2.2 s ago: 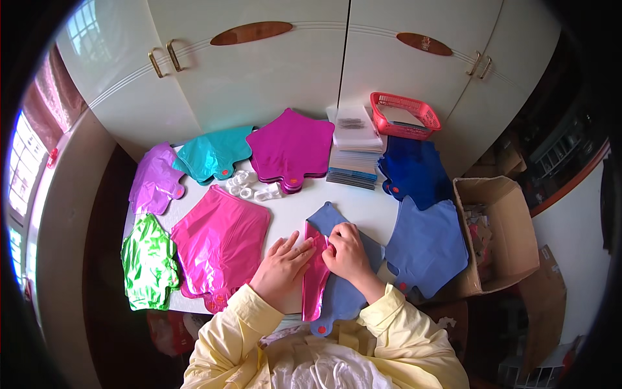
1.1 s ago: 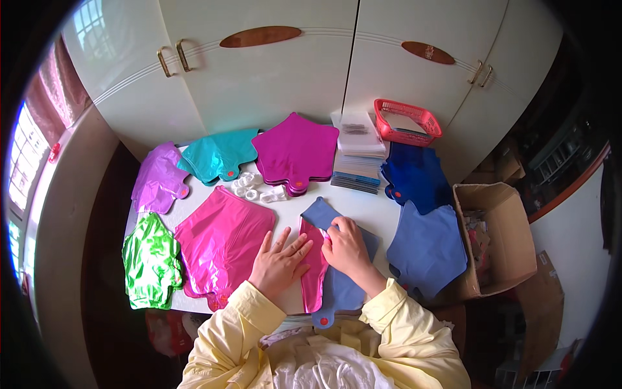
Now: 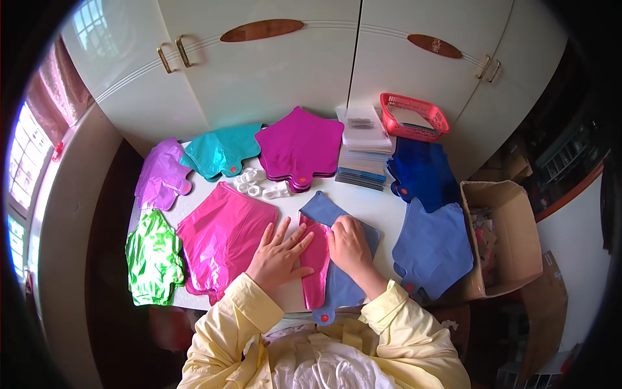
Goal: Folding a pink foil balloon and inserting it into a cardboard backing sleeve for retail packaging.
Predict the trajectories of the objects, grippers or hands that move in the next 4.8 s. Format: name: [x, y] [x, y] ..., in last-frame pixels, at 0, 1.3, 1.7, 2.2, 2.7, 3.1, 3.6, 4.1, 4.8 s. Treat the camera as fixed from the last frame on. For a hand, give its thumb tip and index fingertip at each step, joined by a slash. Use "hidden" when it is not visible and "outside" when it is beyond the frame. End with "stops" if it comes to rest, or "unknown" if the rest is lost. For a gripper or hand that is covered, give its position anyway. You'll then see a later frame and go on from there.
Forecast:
pink and blue foil balloon bundle: [328, 261] [328, 259] [327, 260] [328, 259] [333, 256] [332, 257] [331, 254] [319, 248] [319, 250]
left hand: [312, 269]/[312, 232] [306, 283]/[303, 234] [310, 309]/[304, 248] [312, 270]/[305, 216] [311, 296]/[332, 241] [315, 298]/[328, 242] [324, 288]/[326, 236] [318, 276]/[313, 237] [310, 228]/[298, 232]
right hand: [328, 233]/[335, 230] [316, 272]/[322, 244] [318, 291]/[323, 242] unknown

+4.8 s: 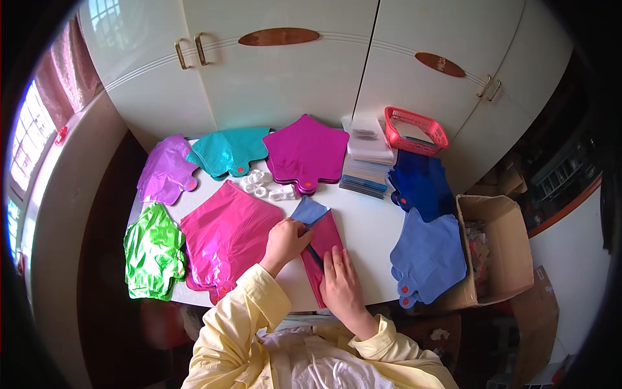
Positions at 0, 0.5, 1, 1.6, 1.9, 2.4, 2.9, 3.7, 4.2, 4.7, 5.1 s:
pink and blue foil balloon bundle: [321, 253] [335, 257] [336, 258] [326, 254] stops
left hand: [313, 232]/[301, 235] [319, 259]/[317, 236] [322, 271]/[321, 236] [324, 288]/[326, 239] [317, 271]/[317, 241] [314, 234]/[308, 232] [307, 235]/[303, 236] [308, 239]/[302, 237] [307, 239]/[301, 237] [308, 239]/[302, 235] [334, 257]/[339, 244]
right hand: [328, 276]/[330, 252] [350, 242]/[365, 232] [359, 256]/[369, 248] [336, 272]/[339, 248] [331, 277]/[331, 256] [331, 278]/[329, 258] [338, 285]/[335, 268] [339, 294]/[336, 280] [333, 275]/[332, 267] [332, 271]/[327, 253] [331, 272]/[328, 258]

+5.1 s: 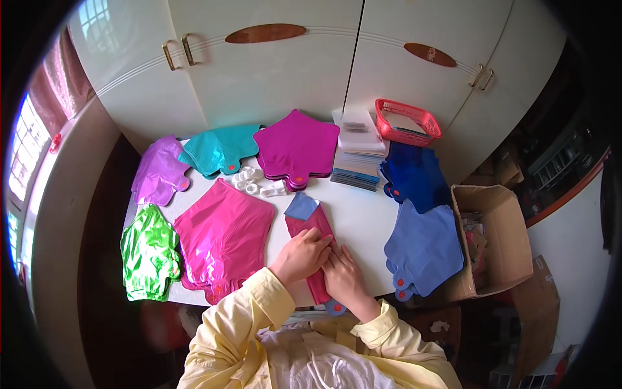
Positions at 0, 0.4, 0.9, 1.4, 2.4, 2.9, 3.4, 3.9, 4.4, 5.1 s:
left hand: [327, 251]/[332, 238] [324, 234]/[322, 214] [319, 221]/[319, 200] [315, 219]/[321, 200] [313, 220]/[321, 199] [314, 220]/[320, 200] [298, 235]/[290, 209] [309, 256]/[294, 234] [310, 250]/[294, 249] [309, 252]/[296, 250]
right hand: [325, 267]/[322, 253] [326, 268]/[320, 252] [340, 293]/[333, 275] [334, 223]/[334, 218] [344, 272]/[359, 256] [345, 283]/[335, 268] [330, 277]/[323, 265] [329, 279]/[320, 267] [328, 271]/[321, 267] [324, 269]/[324, 255]

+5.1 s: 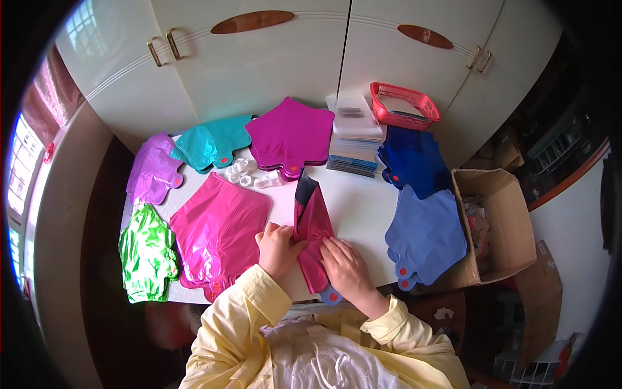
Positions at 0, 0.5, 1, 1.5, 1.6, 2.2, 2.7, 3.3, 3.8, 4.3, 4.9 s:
pink and blue foil balloon bundle: [313, 238] [312, 238] [312, 238] [310, 238] [310, 238] [308, 238] [309, 239] [310, 237] [313, 241] [317, 248] [329, 266]
left hand: [308, 243]/[294, 241] [307, 244]/[294, 243] [306, 244]/[294, 243] [295, 284]/[300, 256] [297, 296]/[305, 268] [318, 318]/[318, 274] [300, 238]/[282, 219] [304, 245]/[290, 243] [304, 247]/[292, 244] [304, 248]/[294, 251] [300, 259]/[311, 245]
right hand: [324, 260]/[323, 246] [325, 260]/[323, 246] [315, 262]/[320, 245] [314, 264]/[318, 245] [315, 263]/[319, 246] [320, 263]/[319, 246] [321, 265]/[316, 249] [320, 265]/[317, 252] [323, 264]/[317, 251] [320, 265]/[317, 250] [321, 278]/[326, 250]

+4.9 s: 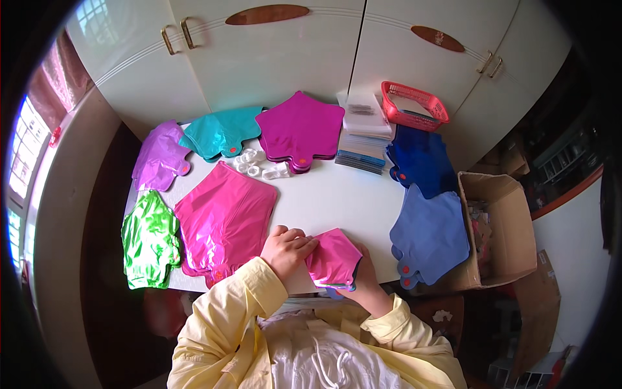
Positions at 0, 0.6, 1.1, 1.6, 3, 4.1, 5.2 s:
pink and blue foil balloon bundle: [332, 260] [334, 265] [336, 264] [333, 271] [325, 272] [318, 272] [321, 267]
left hand: [304, 252]/[316, 238] [303, 259]/[314, 241] [310, 282]/[315, 245] [311, 292]/[316, 250] [307, 291]/[303, 288] [297, 283]/[290, 286] [304, 274]/[295, 279]
right hand: [324, 272]/[330, 244] [328, 275]/[330, 245] [360, 252]/[348, 236] [340, 252]/[326, 245] [334, 277]/[335, 270] [337, 270]/[339, 269] [339, 258]/[343, 261]

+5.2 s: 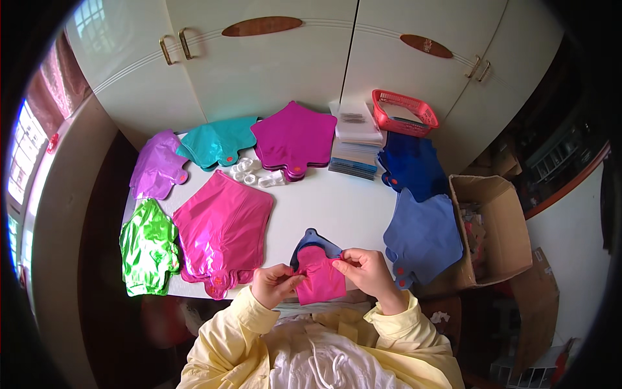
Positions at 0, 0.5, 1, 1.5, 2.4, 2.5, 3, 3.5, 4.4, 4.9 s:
left hand: [301, 278]/[293, 282] [301, 257]/[302, 259] [300, 250]/[299, 245] [298, 262]/[299, 257] [296, 272]/[295, 269] [296, 271]/[294, 268] [330, 301]/[319, 256] [324, 307]/[320, 260] [310, 309]/[305, 268] [331, 191]/[340, 171]
right hand: [335, 261]/[338, 264] [335, 250]/[336, 253] [334, 243]/[338, 239] [338, 242]/[337, 242] [327, 264]/[324, 255] [327, 264]/[324, 254] [333, 267]/[328, 257] [325, 268]/[328, 246] [309, 289]/[316, 253] [308, 292]/[313, 257]

